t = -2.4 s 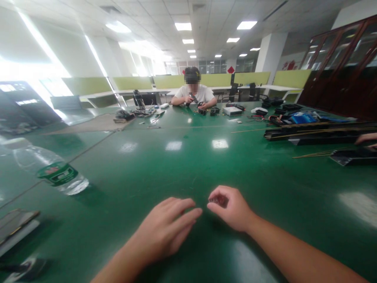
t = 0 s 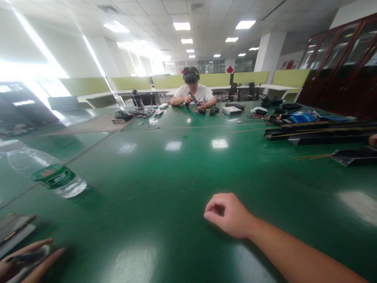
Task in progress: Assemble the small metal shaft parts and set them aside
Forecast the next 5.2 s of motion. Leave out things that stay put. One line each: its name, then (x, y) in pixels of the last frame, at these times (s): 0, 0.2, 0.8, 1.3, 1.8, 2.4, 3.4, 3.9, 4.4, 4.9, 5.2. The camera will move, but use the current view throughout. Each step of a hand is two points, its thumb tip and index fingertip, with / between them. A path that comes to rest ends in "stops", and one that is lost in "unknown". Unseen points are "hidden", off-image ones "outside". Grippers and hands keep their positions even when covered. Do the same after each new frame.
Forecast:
metal shaft with cylindrical rotor: hidden hidden (206, 207) (205, 203) (205, 203) (206, 208) (203, 196) (206, 201) stops
right hand: (207, 216)/(207, 218) (208, 214)/(207, 206) (214, 213)/(218, 212) (210, 218)/(220, 213) (209, 219)/(220, 212) (208, 222)/(217, 214) (212, 208)/(211, 193) (213, 208)/(209, 201) (213, 206)/(210, 203) stops

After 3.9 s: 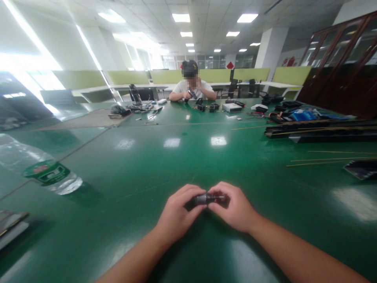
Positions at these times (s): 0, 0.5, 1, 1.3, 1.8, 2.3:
metal shaft with cylindrical rotor: (206, 199) (206, 200) (206, 199) (205, 198) (203, 195) (199, 192)
left hand: (204, 204)/(207, 196) (206, 205)/(208, 198) (204, 204)/(207, 196) (204, 204)/(206, 195) (201, 202)/(203, 192) (197, 198)/(199, 189)
right hand: (212, 206)/(209, 199) (213, 204)/(210, 201) (213, 202)/(211, 201) (213, 202)/(211, 200) (214, 199)/(213, 197) (216, 196)/(215, 193)

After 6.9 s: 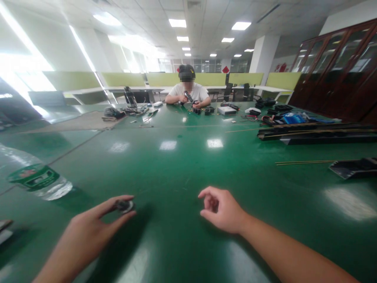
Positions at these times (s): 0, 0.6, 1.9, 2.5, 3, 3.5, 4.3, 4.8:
metal shaft with cylindrical rotor: hidden (194, 204) (190, 202) (192, 196) (194, 199) (195, 199) (198, 203) (198, 202)
right hand: (203, 214)/(199, 202) (206, 208)/(201, 199) (204, 205)/(201, 199) (206, 207)/(201, 198) (207, 206)/(201, 197) (207, 207)/(202, 192) (205, 207)/(201, 202) (206, 206)/(202, 203)

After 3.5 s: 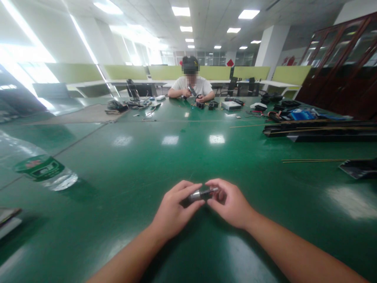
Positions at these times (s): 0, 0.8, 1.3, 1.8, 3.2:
right hand: (211, 202)/(206, 187) (209, 202)/(206, 198) (210, 202)/(206, 198) (210, 201)/(207, 198) (212, 197)/(211, 194)

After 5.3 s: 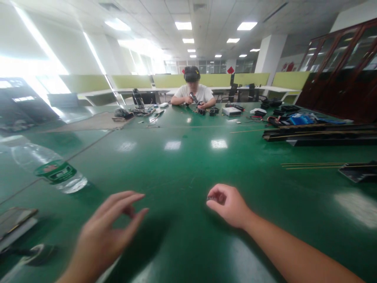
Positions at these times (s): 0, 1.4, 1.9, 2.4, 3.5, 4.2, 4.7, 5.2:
metal shaft with cylindrical rotor: (32, 254) (32, 254) hidden hidden (204, 207) (206, 206) (204, 206) (203, 204)
right hand: (209, 203)/(209, 200) (206, 207)/(203, 201) (207, 207)/(203, 201) (207, 209)/(205, 205) (209, 213)/(217, 208) (209, 217)/(214, 211) (209, 219)/(212, 214) (212, 205)/(210, 198)

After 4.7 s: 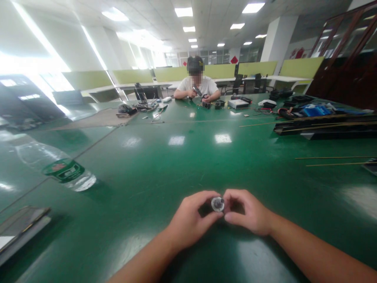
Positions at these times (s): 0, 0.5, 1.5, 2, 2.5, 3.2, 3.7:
metal shaft with cylindrical rotor: (218, 204) (216, 202) (218, 200) (217, 199) (216, 196) (213, 194) (210, 191)
left hand: (221, 213)/(223, 200) (217, 210)/(221, 193) (216, 207)/(219, 196) (215, 206)/(217, 196) (214, 203)/(216, 193) (211, 200)/(214, 190) (209, 197)/(211, 187)
right hand: (225, 218)/(227, 213) (225, 203)/(223, 195) (224, 205)/(221, 200) (224, 204)/(222, 201) (225, 202)/(223, 199) (225, 198)/(225, 195) (226, 194)/(226, 193)

